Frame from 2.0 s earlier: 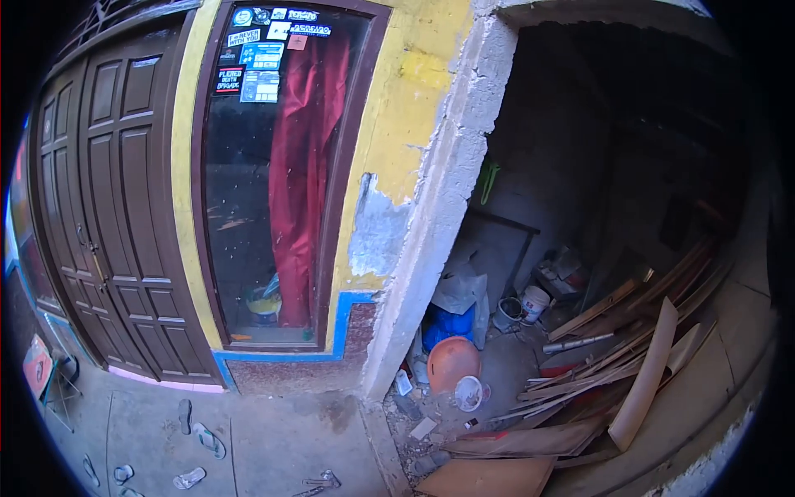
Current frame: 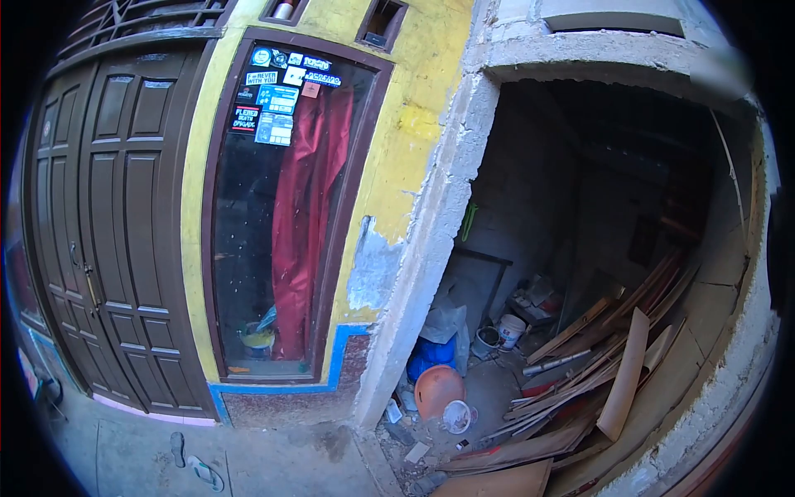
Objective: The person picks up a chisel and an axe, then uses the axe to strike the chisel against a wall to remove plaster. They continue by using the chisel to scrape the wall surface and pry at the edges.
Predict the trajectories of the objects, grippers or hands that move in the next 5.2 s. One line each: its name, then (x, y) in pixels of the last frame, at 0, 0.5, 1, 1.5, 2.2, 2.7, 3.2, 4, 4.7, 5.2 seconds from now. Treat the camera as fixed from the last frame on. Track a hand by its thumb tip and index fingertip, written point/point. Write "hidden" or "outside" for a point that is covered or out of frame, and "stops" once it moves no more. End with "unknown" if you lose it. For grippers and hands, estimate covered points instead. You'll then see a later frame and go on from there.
flat slotted metal chisel: outside outside outside outside outside outside (344, 489) (384, 369) (399, 279) (418, 253)
wooden-handled axe: outside outside outside outside outside outside (351, 485) (403, 371) (439, 279) (469, 267)
right hand: outside/(497, 492) (467, 493)/(474, 488) outside outside outside outside outside (396, 417)/(401, 419) (411, 305)/(416, 307) (433, 281)/(438, 282)

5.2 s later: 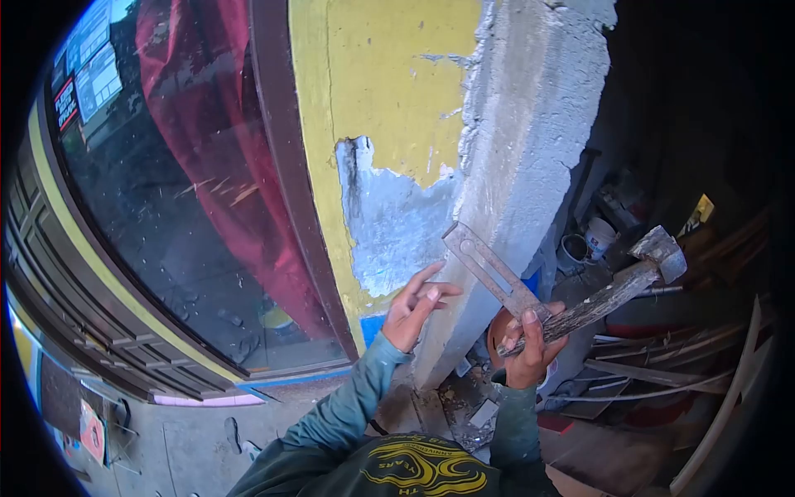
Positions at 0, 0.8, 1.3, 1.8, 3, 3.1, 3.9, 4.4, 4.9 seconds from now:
flat slotted metal chisel: (494, 273) (467, 292) (464, 221) (473, 207) (477, 190) (478, 189) (486, 191) stops
wooden-handled axe: (619, 288) (590, 270) (600, 290) (554, 308) (521, 288) (515, 293) (539, 310) (524, 283) (532, 297)
left hand: (436, 291)/(430, 260) (456, 326)/(470, 294) (468, 220)/(478, 228) (472, 200)/(484, 206) (482, 197)/(497, 203) stops
right hand: (527, 315)/(539, 305) (517, 322)/(524, 303) (531, 341)/(559, 317) (506, 350)/(519, 333) (494, 313)/(519, 291) (492, 316)/(517, 294) (498, 311)/(516, 288) (497, 306)/(519, 287) (495, 308)/(511, 289)

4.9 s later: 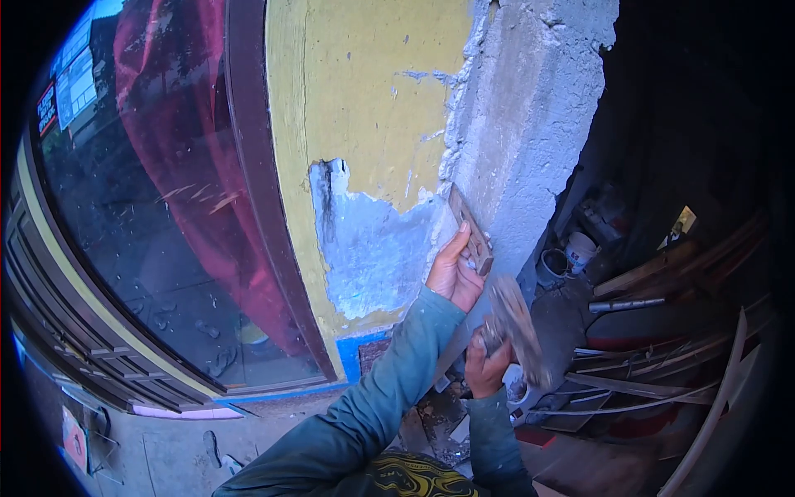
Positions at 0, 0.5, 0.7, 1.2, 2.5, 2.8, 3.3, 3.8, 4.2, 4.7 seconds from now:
flat slotted metal chisel: (471, 230) (467, 228) (465, 248) (463, 234) (469, 229) (474, 225) (474, 224) (475, 218) (481, 213) (481, 207)
wooden-handled axe: (512, 328) (507, 308) (521, 331) (511, 345) (522, 332) (518, 348) (518, 328) (519, 294) (545, 315) (519, 288)
left hand: (459, 224)/(475, 233) (459, 222)/(470, 223) (455, 235)/(467, 239) (451, 221)/(463, 225) (460, 218)/(471, 222) (461, 213)/(474, 216) (461, 209)/(478, 214) (466, 214)/(481, 219) (472, 201)/(485, 205) (473, 201)/(487, 203)
right hand: (473, 338)/(490, 318) (477, 343)/(498, 321) (479, 355)/(490, 335) (469, 356)/(483, 337) (482, 350)/(494, 329) (474, 342)/(487, 324) (479, 336)/(493, 314) (487, 329)/(506, 310) (504, 341)/(511, 325) (488, 320)/(508, 300)

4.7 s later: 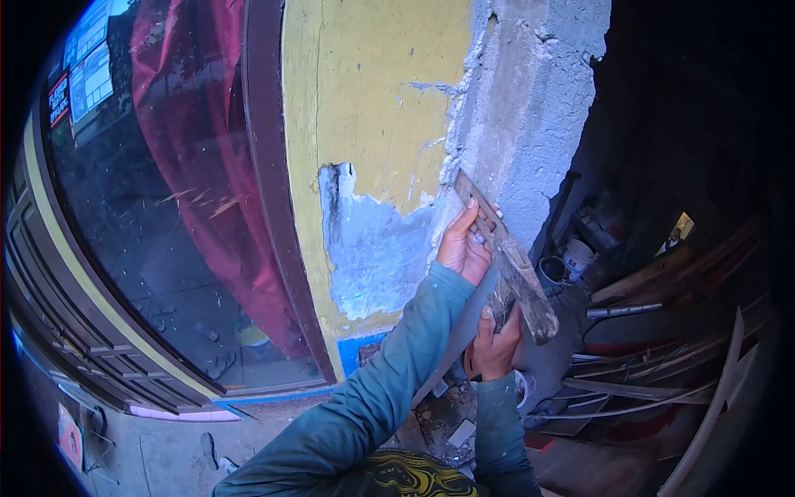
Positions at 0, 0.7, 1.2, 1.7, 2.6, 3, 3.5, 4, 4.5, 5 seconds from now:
flat slotted metal chisel: (479, 209) (481, 210) (481, 209) (476, 223) (481, 210) (478, 206) (439, 215) (409, 185) (407, 203) (468, 229)
wooden-handled axe: (515, 286) (529, 285) (527, 288) (528, 302) (529, 322) (525, 281) (548, 311) (515, 327) (510, 329) (517, 323)
left hand: (471, 203)/(485, 205) (469, 202)/(484, 207) (469, 201)/(485, 205) (469, 211)/(482, 216) (466, 199)/(479, 199) (467, 199)/(482, 203) (437, 204)/(446, 210) (400, 191)/(389, 192) (409, 215)/(399, 215) (457, 216)/(471, 224)
right hand: (486, 315)/(505, 298) (488, 316)/(494, 308) (485, 316)/(491, 311) (486, 326)/(486, 320) (483, 319)/(489, 307) (488, 309)/(495, 302) (506, 334)/(501, 327) (484, 349)/(492, 338) (482, 350)/(485, 342) (479, 350)/(483, 333)

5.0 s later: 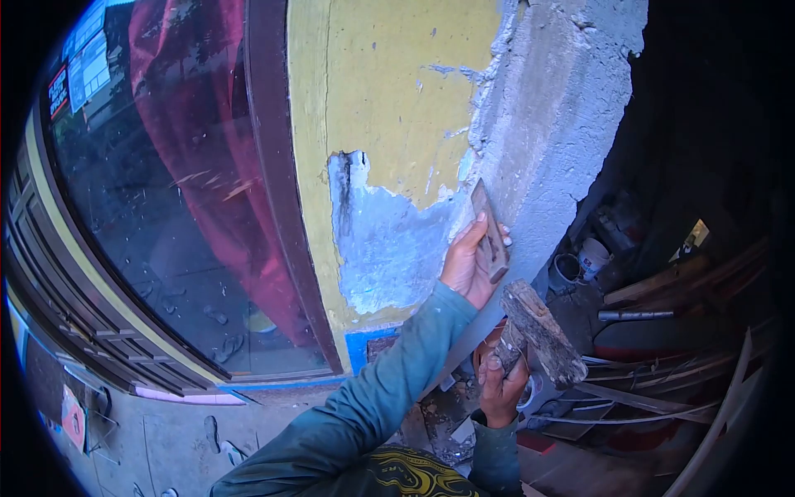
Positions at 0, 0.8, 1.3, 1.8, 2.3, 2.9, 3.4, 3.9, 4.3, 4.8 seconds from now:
flat slotted metal chisel: (489, 230) (493, 217) (482, 233) (482, 258) (471, 269) (473, 268) (470, 264) (460, 282) (460, 277) (460, 275)
wooden-handled axe: (533, 333) (536, 307) (552, 335) (530, 344) (523, 357) (500, 365) (509, 342) (510, 367) (470, 353) (474, 353)
left hand: (478, 214)/(493, 224) (480, 205)/(498, 213) (469, 218)/(484, 225) (471, 242)/(484, 249) (462, 258)/(473, 261) (461, 256)/(473, 259) (460, 254)/(472, 258) (454, 272)/(464, 276) stops
right hand: (491, 360)/(497, 340) (502, 328)/(522, 313) (504, 346)/(509, 336) (488, 359)/(496, 343) (484, 372)/(488, 359) (470, 361)/(486, 342) (480, 362)/(495, 342) (475, 384)/(483, 368) (460, 370)/(471, 357) (460, 367)/(473, 353)

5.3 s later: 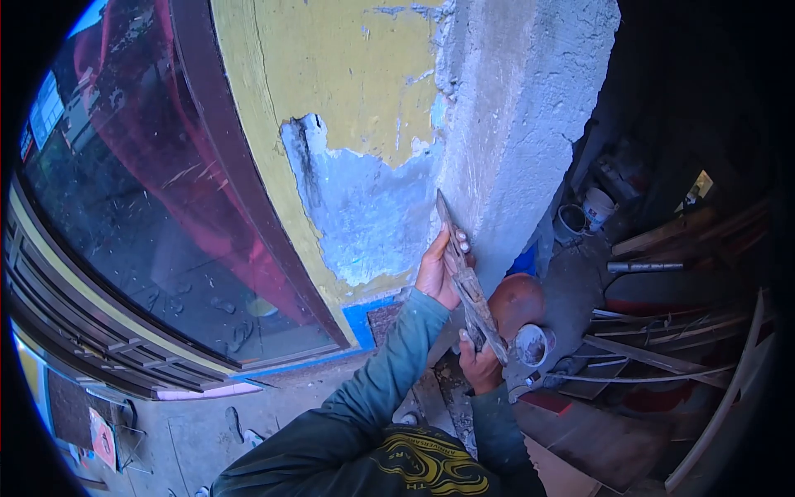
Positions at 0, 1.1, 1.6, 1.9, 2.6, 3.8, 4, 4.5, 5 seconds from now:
flat slotted metal chisel: (451, 234) (453, 229) (451, 226) (451, 226) (488, 136) (492, 133) (491, 116) (498, 111) (497, 108)
wooden-handled axe: (479, 316) (487, 339) (485, 326) (501, 318) (576, 297) (602, 270) (612, 267) (588, 244) (570, 216)
left hand: (440, 223)/(452, 230) (442, 218)/(454, 224) (439, 214)/(452, 220) (438, 211)/(453, 216) (469, 115)/(492, 125) (475, 113)/(497, 121) (473, 96)/(497, 101) (476, 89)/(500, 87) (481, 92)/(503, 91)
right hand: (462, 332)/(476, 317) (460, 328)/(477, 310) (459, 324)/(475, 304) (470, 333)/(485, 311) (520, 298)/(531, 268) (536, 293)/(538, 270) (551, 293)/(548, 272) (523, 260)/(542, 233) (533, 267)/(540, 243)

